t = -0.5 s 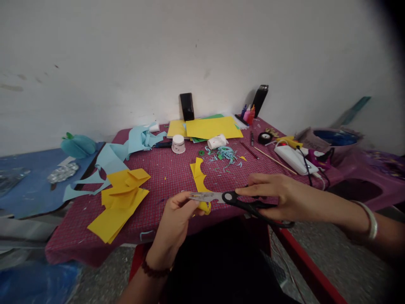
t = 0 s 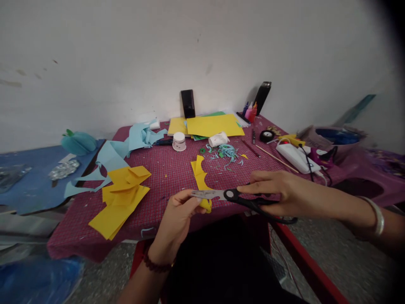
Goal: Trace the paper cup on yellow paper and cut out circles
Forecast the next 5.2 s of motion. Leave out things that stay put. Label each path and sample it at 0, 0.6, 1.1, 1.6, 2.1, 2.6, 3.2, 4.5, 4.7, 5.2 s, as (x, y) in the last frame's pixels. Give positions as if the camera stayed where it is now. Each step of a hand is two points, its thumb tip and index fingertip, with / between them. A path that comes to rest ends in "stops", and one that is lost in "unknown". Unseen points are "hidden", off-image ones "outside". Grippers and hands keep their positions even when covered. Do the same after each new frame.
black-handled scissors: (242, 200) (259, 167) (261, 171) stops
stack of yellow paper circles: (205, 203) (196, 191) (196, 179) (183, 159) (185, 158) (187, 162) (186, 159) (191, 162) (190, 164) (194, 162)
left hand: (205, 198)/(205, 196) (196, 193)/(192, 189) (190, 174)/(185, 185) (180, 156)/(181, 161) (185, 153)/(185, 152) (183, 154)/(188, 155) (190, 159)/(184, 151) (188, 158)/(188, 161) (191, 161)/(190, 165) (189, 159)/(190, 166)
right hand: (257, 204)/(234, 192) (265, 173)/(257, 164) (212, 174)/(209, 177) (188, 164)/(186, 163) (188, 164)/(187, 160) (191, 164)/(192, 160) (192, 157)/(191, 158) (192, 163)/(195, 167) (191, 163)/(194, 166) (192, 159)/(196, 163)

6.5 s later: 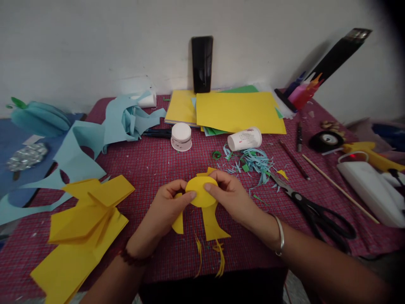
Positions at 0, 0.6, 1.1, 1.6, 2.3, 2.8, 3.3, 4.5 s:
black-handled scissors: (309, 208) (309, 208) (309, 208) (309, 208) (311, 209) hidden hidden (257, 270)
stack of yellow paper circles: (202, 191) (204, 189) (201, 193) (197, 194) (183, 195) (178, 233) (181, 277) (193, 264)
left hand: (199, 193)/(193, 195) (199, 197)/(197, 191) (203, 196)/(202, 198) (199, 195)/(197, 188) (192, 189)/(188, 183) (189, 228)/(182, 213) (196, 278)/(187, 241) (210, 268)/(198, 239)
right hand: (203, 186)/(209, 189) (207, 181)/(215, 186) (204, 187)/(208, 189) (201, 191)/(205, 195) (320, 222)/(317, 209) unknown

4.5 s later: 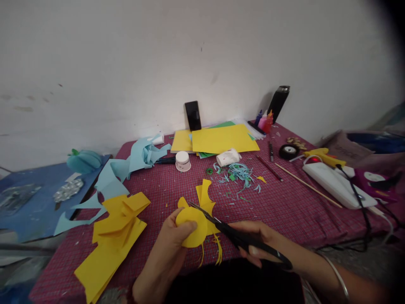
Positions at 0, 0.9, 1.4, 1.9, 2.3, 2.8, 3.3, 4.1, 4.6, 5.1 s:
black-handled scissors: (235, 235) (233, 230) (232, 228) (232, 227) (232, 227) (232, 228) stops
stack of yellow paper circles: (192, 226) (193, 223) (193, 220) (193, 219) (193, 218) (194, 218) (197, 233) stops
left hand: (200, 224)/(195, 216) (202, 220)/(198, 212) (202, 216)/(197, 210) (201, 214)/(196, 209) (202, 214)/(198, 208) (202, 214)/(198, 208) (205, 230)/(204, 222) (207, 235)/(207, 226) (208, 234)/(206, 225) (208, 232)/(208, 224)
right hand: (249, 256)/(223, 232) (244, 248)/(222, 226) (246, 243)/(222, 226) (244, 241)/(222, 225) (244, 240)/(222, 225) (244, 239)/(222, 225) (249, 250)/(224, 229) (252, 242)/(228, 232) (255, 251)/(227, 230) (250, 244)/(227, 231)

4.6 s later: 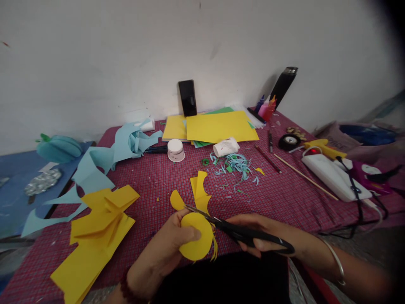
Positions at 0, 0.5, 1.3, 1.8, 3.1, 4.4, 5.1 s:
black-handled scissors: (233, 229) (232, 227) (233, 228) (232, 227) (234, 227) (256, 208) (281, 191)
stack of yellow paper circles: (196, 236) (195, 234) (195, 233) (195, 232) (195, 232) (192, 222) (191, 239)
left hand: (205, 237)/(202, 224) (205, 233)/(204, 223) (204, 231)/(205, 219) (202, 231)/(204, 219) (203, 231)/(207, 219) (200, 219)/(199, 210) (195, 234)/(187, 227)
right hand: (257, 254)/(224, 227) (252, 247)/(224, 228) (247, 252)/(220, 226) (248, 253)/(220, 225) (250, 249)/(222, 225) (254, 220)/(239, 198) (262, 236)/(251, 222)

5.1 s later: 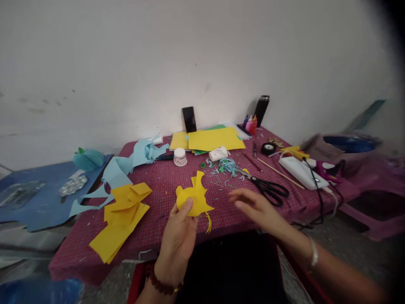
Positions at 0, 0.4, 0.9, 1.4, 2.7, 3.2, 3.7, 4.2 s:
black-handled scissors: (261, 184) (261, 184) (261, 184) (261, 184) (261, 184) (262, 185) (273, 180) (242, 248)
stack of yellow paper circles: (191, 202) (202, 214) (209, 226) (201, 220) (207, 235) (183, 229) (183, 238) (194, 243)
left hand: (193, 198)/(189, 195) (181, 200)/(198, 205) (214, 223)/(210, 217) (205, 220)/(200, 211) (211, 228)/(207, 223) (190, 221)/(183, 218) (190, 228)/(183, 224) (205, 235)/(196, 229)
right hand: (237, 202)/(232, 197) (208, 210)/(211, 212) (219, 219)/(221, 219) (209, 218)/(213, 220) (212, 226)/(219, 231) (266, 192)/(262, 186) (280, 186)/(275, 182) (272, 292)/(228, 237)

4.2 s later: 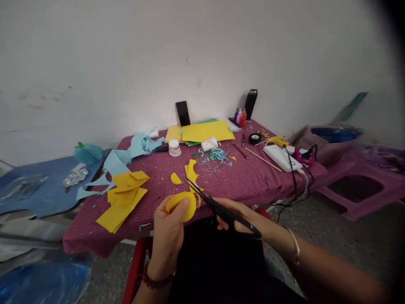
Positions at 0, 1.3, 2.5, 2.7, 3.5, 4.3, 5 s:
black-handled scissors: (220, 209) (220, 212) (251, 171) stops
stack of yellow paper circles: (182, 206) (187, 201) (185, 202) (192, 204) (193, 183) (196, 162) (184, 155)
left hand: (190, 199)/(184, 197) (193, 192)/(189, 191) (192, 195)/(187, 193) (199, 199)/(190, 187) (191, 187)/(193, 188) (175, 177)/(183, 175) (183, 162)/(179, 160)
right hand: (234, 229)/(210, 203) (223, 232)/(210, 205) (255, 178)/(250, 167) (253, 175)/(250, 169) (194, 184)/(196, 186) (196, 161)/(194, 161) (185, 153)/(184, 151)

